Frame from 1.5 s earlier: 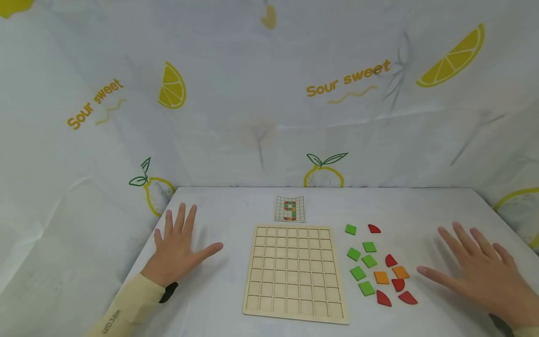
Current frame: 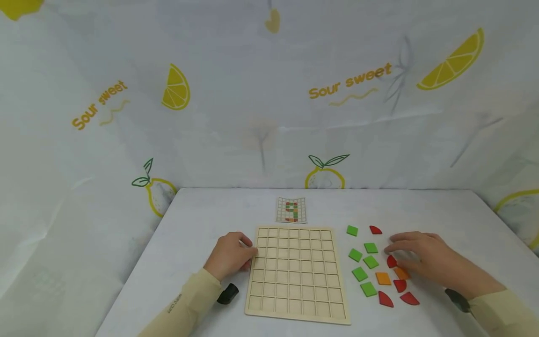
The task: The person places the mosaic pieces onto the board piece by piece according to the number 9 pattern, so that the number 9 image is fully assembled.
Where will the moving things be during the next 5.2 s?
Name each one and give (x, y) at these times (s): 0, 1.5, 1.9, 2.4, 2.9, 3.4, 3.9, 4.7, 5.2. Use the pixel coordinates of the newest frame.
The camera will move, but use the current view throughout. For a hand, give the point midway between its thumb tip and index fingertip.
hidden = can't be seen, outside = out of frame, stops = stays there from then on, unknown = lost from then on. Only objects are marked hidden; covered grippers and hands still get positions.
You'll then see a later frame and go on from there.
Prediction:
red quarter-circle mosaic piece: (392, 262) (351, 235) (310, 232) (285, 238) (281, 242) stops
right hand: (398, 262) (360, 239) (319, 235) (295, 241) (291, 244) (289, 246) (290, 245) (289, 245) (302, 241)

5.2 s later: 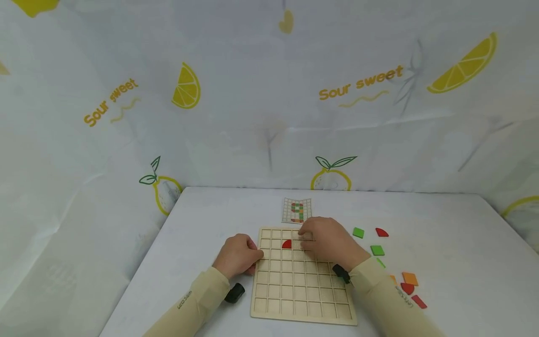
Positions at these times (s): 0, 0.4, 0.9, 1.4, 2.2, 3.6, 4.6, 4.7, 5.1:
green square mosaic piece: (377, 250) (377, 250) (377, 250) (378, 250) (354, 242) (299, 242) stops
right hand: (308, 242) (357, 241) (388, 253) (388, 253) (363, 245) (308, 244) stops

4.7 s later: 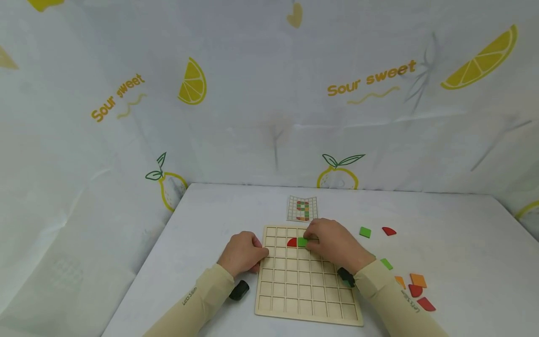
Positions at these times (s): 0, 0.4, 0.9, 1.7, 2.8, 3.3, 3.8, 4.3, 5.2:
red quarter-circle mosaic piece: (388, 231) (388, 231) (388, 231) (388, 231) (389, 231) (388, 231) (372, 229) (335, 233) (314, 242)
right hand: (313, 244) (313, 245) (314, 243) (383, 232) (399, 235) (398, 237) (380, 235) (342, 237) (322, 247)

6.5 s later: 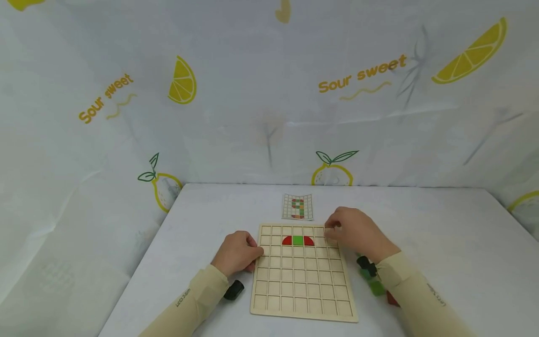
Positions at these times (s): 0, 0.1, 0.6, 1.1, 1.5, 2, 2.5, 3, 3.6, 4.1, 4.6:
green square mosaic piece: (360, 229) (360, 229) (360, 229) (360, 228) (360, 228) (357, 228) (349, 230) (325, 233) (293, 242) (287, 248) (287, 249)
right hand: (333, 233) (345, 231) (372, 232) (372, 233) (372, 233) (368, 233) (359, 234) (335, 237) (303, 247) (298, 252) (298, 253)

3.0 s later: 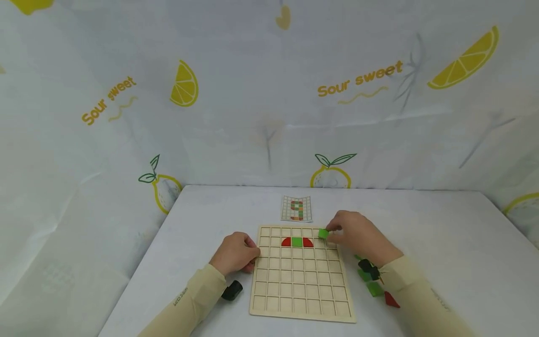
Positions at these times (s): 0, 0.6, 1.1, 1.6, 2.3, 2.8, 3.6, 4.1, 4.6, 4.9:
green square mosaic piece: (323, 234) (292, 243) (287, 249) stops
right hand: (333, 238) (302, 248) (297, 253) (297, 253) (295, 254) (296, 254) (361, 251) (388, 263) stops

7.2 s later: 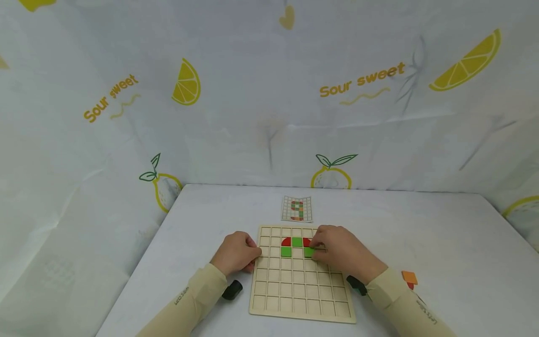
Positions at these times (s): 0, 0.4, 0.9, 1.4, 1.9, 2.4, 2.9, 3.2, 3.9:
red quarter-circle mosaic piece: (416, 301) (416, 301) (416, 301) (416, 301) (416, 301) (416, 299) (420, 303) (420, 302) (354, 264)
right hand: (319, 255) (318, 256) (318, 255) (368, 256) (419, 294) (425, 309) (429, 312) (430, 312) (364, 272)

